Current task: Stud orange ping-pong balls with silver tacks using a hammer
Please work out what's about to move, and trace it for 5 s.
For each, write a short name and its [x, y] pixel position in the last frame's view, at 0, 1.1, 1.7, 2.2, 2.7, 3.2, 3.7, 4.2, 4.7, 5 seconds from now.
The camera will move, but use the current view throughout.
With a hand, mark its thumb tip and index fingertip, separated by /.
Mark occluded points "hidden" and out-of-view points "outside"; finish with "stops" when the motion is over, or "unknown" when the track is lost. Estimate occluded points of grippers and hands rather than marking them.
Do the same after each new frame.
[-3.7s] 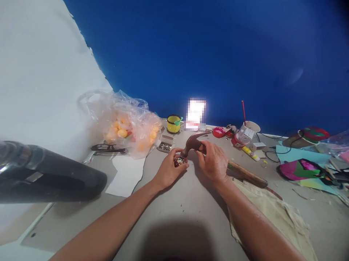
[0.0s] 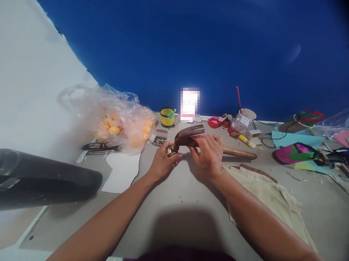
claw hammer with wooden handle: [215, 147] [215, 147] [224, 147] [226, 154] stops
silver tack-studded ball: [171, 151] [170, 151] [172, 151] [176, 151] [179, 149] [180, 146] [180, 148] stops
left hand: [182, 155]/[176, 150] [182, 153]/[176, 153] [180, 155]/[177, 148] [185, 155]/[179, 152] [180, 157]/[182, 146] [183, 151]/[183, 148] [181, 148]/[180, 156] [182, 148]/[180, 153] [185, 151]/[184, 157] [184, 151]/[184, 158]
right hand: [191, 142]/[191, 139] [192, 141]/[192, 138] [195, 140]/[194, 134] [198, 140]/[198, 137] [178, 156]/[174, 145] [179, 149]/[177, 143] [180, 147]/[178, 153] [180, 145]/[176, 151] [181, 145]/[179, 154] [179, 145]/[180, 154]

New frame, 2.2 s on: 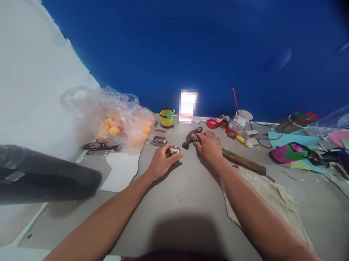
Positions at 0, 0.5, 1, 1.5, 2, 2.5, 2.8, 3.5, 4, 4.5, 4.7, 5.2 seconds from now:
silver tack-studded ball: [174, 151] [177, 149] [179, 146] [178, 147] [177, 147] [179, 148] [178, 149] [178, 149] [181, 148] [177, 150] [180, 149] [183, 147]
left hand: [183, 154]/[178, 152] [178, 156]/[180, 146] [181, 151]/[181, 148] [180, 147]/[178, 156] [180, 148]/[179, 153] [183, 150]/[182, 156] [183, 150]/[182, 157] [183, 153]/[182, 154] [183, 153]/[182, 147] [182, 156]/[180, 149] [183, 155]/[181, 146] [182, 151]/[183, 145]
right hand: [196, 140]/[197, 137] [176, 155]/[173, 144] [177, 148]/[175, 143] [178, 146]/[176, 152] [178, 144]/[174, 151] [179, 144]/[178, 153] [178, 144]/[178, 154] [177, 146]/[178, 154] [182, 142]/[174, 143] [180, 145]/[174, 150] [180, 146]/[175, 148] [182, 140]/[178, 149]

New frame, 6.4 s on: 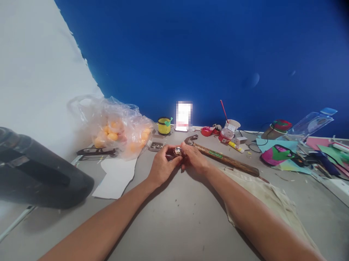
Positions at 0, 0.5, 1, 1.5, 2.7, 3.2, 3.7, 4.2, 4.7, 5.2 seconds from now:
silver tack-studded ball: [178, 151] [178, 151] [183, 152] [183, 153] [184, 154] [164, 140] [171, 129] [173, 130] [173, 136] [173, 136]
left hand: [180, 157]/[178, 151] [180, 155]/[179, 147] [180, 152]/[180, 149] [181, 153]/[181, 151] [184, 156]/[182, 152] [169, 144]/[165, 136] [175, 133]/[171, 126] [169, 135]/[173, 132] [169, 124]/[170, 121] [154, 139]/[157, 142]
right hand: [179, 143]/[175, 155] [179, 144]/[177, 154] [181, 144]/[180, 155] [180, 145]/[183, 157] [182, 146]/[180, 155] [170, 156]/[171, 164] [170, 169]/[171, 171] stops

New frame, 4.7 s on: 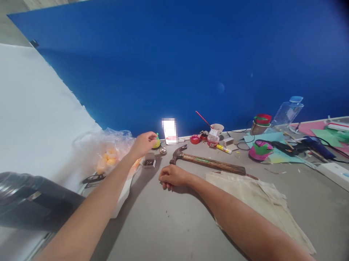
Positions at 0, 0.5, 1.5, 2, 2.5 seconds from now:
left hand: [156, 142]/[158, 139] [146, 158]/[150, 160] [160, 154]/[166, 148] [159, 153]/[165, 150] unknown

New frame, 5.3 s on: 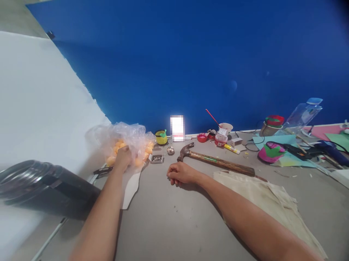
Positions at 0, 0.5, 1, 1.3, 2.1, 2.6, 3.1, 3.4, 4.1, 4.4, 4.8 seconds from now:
clear plastic bag of orange balls: [123, 144] [124, 146] [121, 146] [120, 146] [115, 145] [118, 148] stops
left hand: [134, 152]/[135, 154] [142, 155]/[142, 155] [122, 146]/[124, 142] [144, 148]/[144, 144] [137, 145]/[138, 146] [171, 166]/[171, 157] [176, 169]/[175, 162] [173, 168]/[170, 157] [174, 164]/[175, 163] [175, 166]/[174, 160] [175, 169]/[172, 159]
right hand: [170, 177]/[170, 179] [170, 177]/[170, 179] [169, 177]/[170, 178] [170, 176]/[171, 177] [171, 176]/[172, 177] [171, 171]/[173, 174] [169, 165]/[173, 169] [171, 170]/[170, 162] [175, 167]/[168, 162] [177, 165]/[172, 159] [170, 169]/[170, 162]

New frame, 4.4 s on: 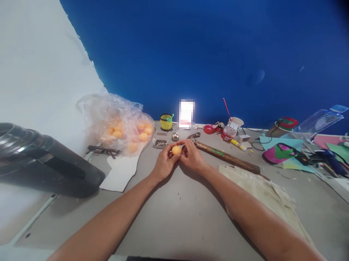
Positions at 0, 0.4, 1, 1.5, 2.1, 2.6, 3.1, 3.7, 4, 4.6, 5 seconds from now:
orange ping-pong ball: [176, 150] [176, 151] [175, 150] [177, 153] [168, 153] [167, 154] [166, 155] [166, 155] [168, 156] [173, 157] [177, 161]
left hand: [183, 154]/[181, 148] [181, 157]/[179, 147] [179, 152]/[177, 148] [182, 154]/[179, 152] [177, 152]/[177, 148] [177, 152]/[177, 150] [177, 151]/[177, 151] [176, 155]/[178, 151] [179, 155]/[178, 154] [178, 161]/[180, 152] [179, 154]/[180, 149]
right hand: [183, 154]/[177, 146] [176, 157]/[176, 150] [179, 155]/[177, 149] [186, 143]/[185, 146] [181, 145]/[179, 148] [178, 147]/[179, 152] [178, 148]/[178, 152] [180, 148]/[177, 151] [178, 150]/[178, 155] [190, 135]/[192, 140] [191, 136]/[184, 139]

